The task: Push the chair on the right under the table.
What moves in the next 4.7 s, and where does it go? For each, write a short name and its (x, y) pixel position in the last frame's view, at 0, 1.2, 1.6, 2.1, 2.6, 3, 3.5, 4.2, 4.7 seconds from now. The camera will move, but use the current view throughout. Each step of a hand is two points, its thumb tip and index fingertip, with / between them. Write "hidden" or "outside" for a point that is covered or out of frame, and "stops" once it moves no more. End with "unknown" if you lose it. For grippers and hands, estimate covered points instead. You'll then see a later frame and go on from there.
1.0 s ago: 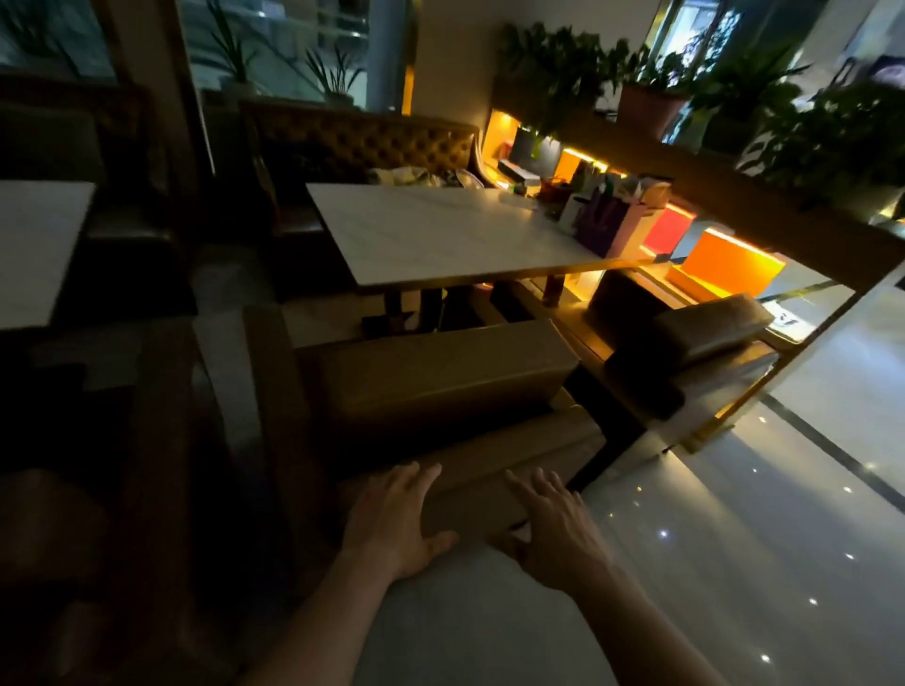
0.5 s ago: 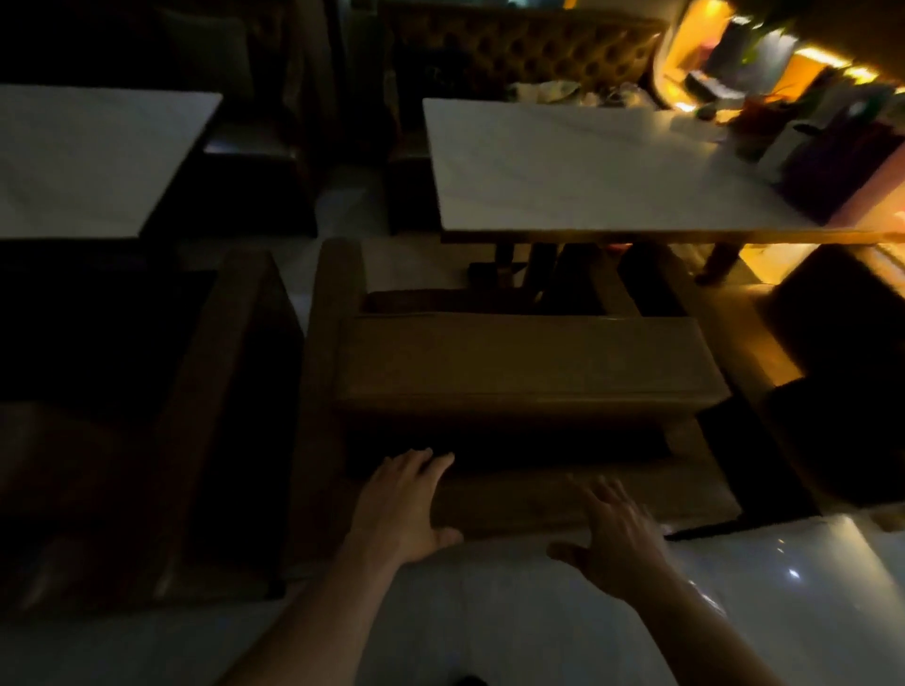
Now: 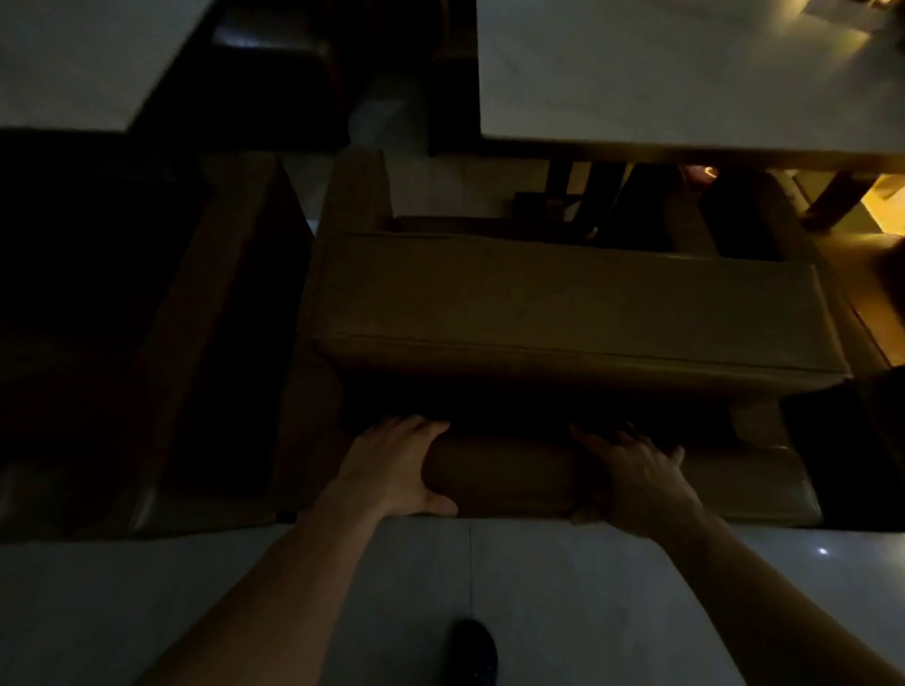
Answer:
brown leather armchair: (566, 325) (546, 358) (547, 341) (541, 344) (545, 344) (542, 346) (527, 349) (618, 381) (618, 381)
left hand: (458, 512)/(450, 416) (378, 560)/(383, 459) (378, 540)/(382, 441) (380, 544)/(379, 447) (379, 545)/(380, 447) (379, 545)/(380, 448) (379, 560)/(369, 462) outside/(305, 571) outside
right hand: (567, 515)/(571, 414) (513, 563)/(510, 466) (502, 543)/(507, 448) (497, 550)/(508, 456) (498, 554)/(510, 457) (499, 552)/(509, 455) (490, 575)/(508, 472) outside/(571, 606) outside

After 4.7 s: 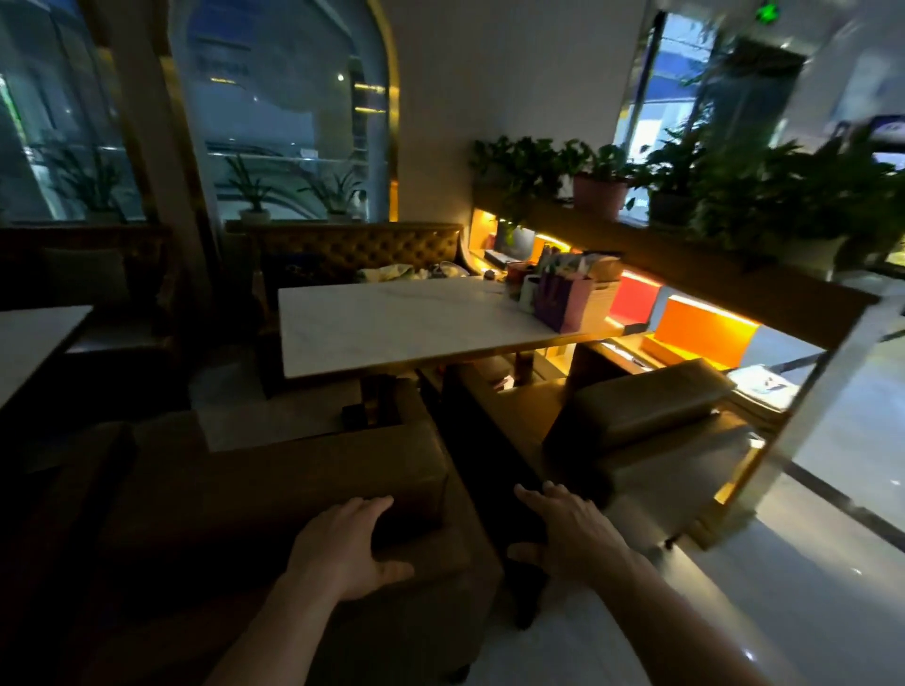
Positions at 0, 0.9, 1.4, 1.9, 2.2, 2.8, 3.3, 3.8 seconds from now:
brown leather armchair: (622, 424) (622, 424) (622, 424) (628, 424) (636, 419) (633, 429) (639, 450) (621, 435)
left hand: (414, 567)/(393, 491) (709, 460)/(679, 428) (693, 441)/(659, 422) (671, 459)/(638, 437) (667, 459)/(638, 439) (658, 478)/(628, 456) (671, 503)/(635, 483) (643, 487)/(615, 462)
right hand: (510, 549)/(517, 478) (770, 460)/(772, 429) (719, 436)/(708, 413) (699, 456)/(686, 418) (699, 459)/(683, 428) (692, 474)/(678, 442) (705, 501)/(688, 462) (684, 486)/(668, 452)

